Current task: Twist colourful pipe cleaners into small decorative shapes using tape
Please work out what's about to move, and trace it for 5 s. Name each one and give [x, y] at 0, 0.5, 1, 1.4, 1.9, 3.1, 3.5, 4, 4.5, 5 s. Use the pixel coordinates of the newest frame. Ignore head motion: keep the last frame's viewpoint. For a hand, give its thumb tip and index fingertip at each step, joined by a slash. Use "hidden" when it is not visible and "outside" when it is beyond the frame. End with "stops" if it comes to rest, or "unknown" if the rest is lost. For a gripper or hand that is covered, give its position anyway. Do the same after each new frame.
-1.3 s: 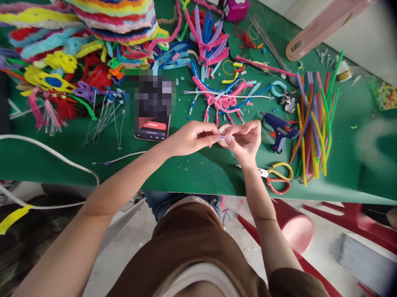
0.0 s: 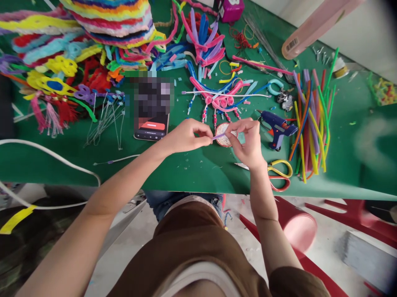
short purple pipe cleaner: [218, 137] [216, 133] [214, 132] [220, 134] [220, 135] [217, 139] [216, 139] [219, 138] [214, 129] [214, 130]
left hand: [212, 140]/[213, 143] [219, 127]/[212, 144] [219, 125]/[214, 142] [226, 135]/[215, 138] [224, 136]/[214, 140] [216, 141]/[217, 141] [210, 141]/[211, 142] [216, 140]/[216, 141] [213, 130]/[209, 136] [214, 132]/[210, 137]
right hand: [228, 133]/[233, 128] [235, 132]/[232, 126] [229, 129]/[226, 125] [225, 135]/[241, 129] [225, 135]/[238, 130] [221, 139]/[221, 137] [223, 138]/[219, 140] [222, 138]/[223, 137] [234, 129]/[231, 126] [237, 130]/[232, 127]

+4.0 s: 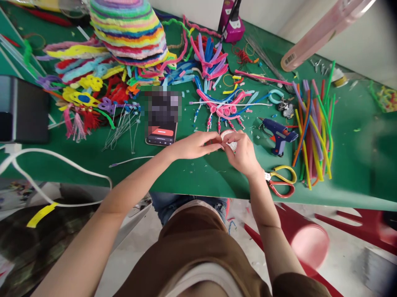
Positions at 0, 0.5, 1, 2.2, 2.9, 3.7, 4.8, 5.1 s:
short purple pipe cleaner: [222, 144] [218, 135] [218, 136] [219, 136] [219, 137] [221, 139] [221, 141] [217, 140]
left hand: [220, 146]/[220, 146] [217, 136]/[213, 141] [218, 137]/[214, 143] [218, 138]/[214, 143] [217, 139]/[213, 144] stops
right hand: [226, 143]/[226, 142] [237, 135]/[234, 132] [240, 136]/[235, 133] [222, 137]/[236, 132] [222, 138]/[234, 132] [224, 140]/[242, 131] [223, 141]/[236, 125] [222, 140]/[225, 130]

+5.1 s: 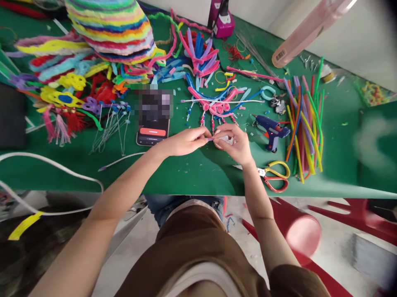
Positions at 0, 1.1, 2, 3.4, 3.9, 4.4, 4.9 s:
right hand: [215, 138]/[218, 128] [231, 130]/[225, 128] [217, 135]/[237, 128] [214, 141]/[230, 132] [218, 138]/[217, 136] [221, 139]/[223, 136] [238, 133]/[235, 132]

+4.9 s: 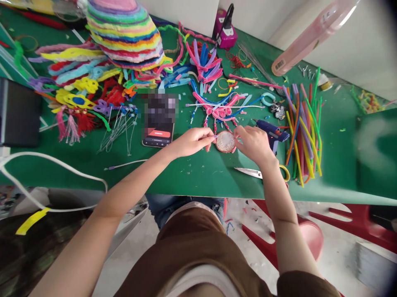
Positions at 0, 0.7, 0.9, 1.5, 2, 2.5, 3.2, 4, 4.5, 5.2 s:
short purple pipe cleaner: [215, 137] [216, 140] [218, 139] [220, 141] [220, 141] [219, 142] [214, 145] [216, 146] [214, 138] [215, 140]
left hand: [216, 138]/[212, 146] [217, 140]/[214, 147] [218, 139]/[214, 147] [219, 142]/[215, 149] [219, 142]/[215, 150] [218, 143]/[216, 151] [219, 145]/[211, 152] [214, 149]/[211, 151] [215, 139]/[210, 145] [216, 142]/[211, 148]
right hand: [239, 137]/[236, 135] [229, 135]/[228, 130] [225, 140]/[240, 133] [224, 141]/[240, 136] [223, 141]/[240, 136] [219, 143]/[234, 139] [216, 145]/[217, 142] [223, 146]/[224, 145] [242, 139]/[239, 136] [229, 133]/[224, 133]

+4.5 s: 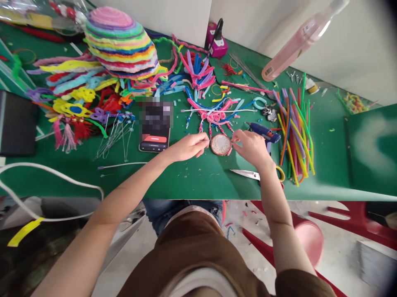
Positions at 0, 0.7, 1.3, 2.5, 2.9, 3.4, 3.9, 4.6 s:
short purple pipe cleaner: [209, 141] [211, 143] [215, 141] [216, 145] [216, 145] [216, 146] [215, 150] [214, 151]
left hand: [210, 142]/[205, 149] [212, 145]/[206, 151] [214, 143]/[211, 150] [216, 147]/[208, 156] [216, 147]/[208, 157] [217, 148]/[210, 157] [215, 153]/[211, 161] [212, 151]/[209, 154]
right hand: [237, 142]/[234, 139] [224, 136]/[219, 137] [222, 142]/[230, 140] [217, 145]/[226, 142] [216, 145]/[227, 143] [216, 147]/[228, 145] [214, 154]/[223, 144] [218, 151]/[219, 149]

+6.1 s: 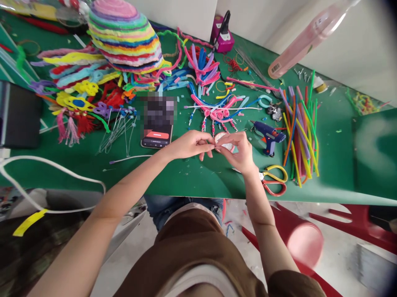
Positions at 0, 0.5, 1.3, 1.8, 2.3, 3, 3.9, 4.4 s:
short purple pipe cleaner: [216, 145] [216, 144] [212, 137] [219, 143] [219, 144] [217, 148] [218, 137] [217, 136]
left hand: [216, 149]/[215, 150] [214, 146]/[211, 149] [216, 131]/[213, 145] [222, 145]/[216, 152] [222, 145]/[213, 153] [219, 149]/[212, 157] [213, 142]/[217, 141] [211, 139]/[216, 137]
right hand: [216, 148]/[222, 143] [222, 144]/[225, 141] [222, 140]/[216, 140] [222, 143]/[231, 138] [221, 143]/[230, 138] [216, 150]/[233, 145] [226, 145]/[231, 135] [224, 140]/[217, 131]

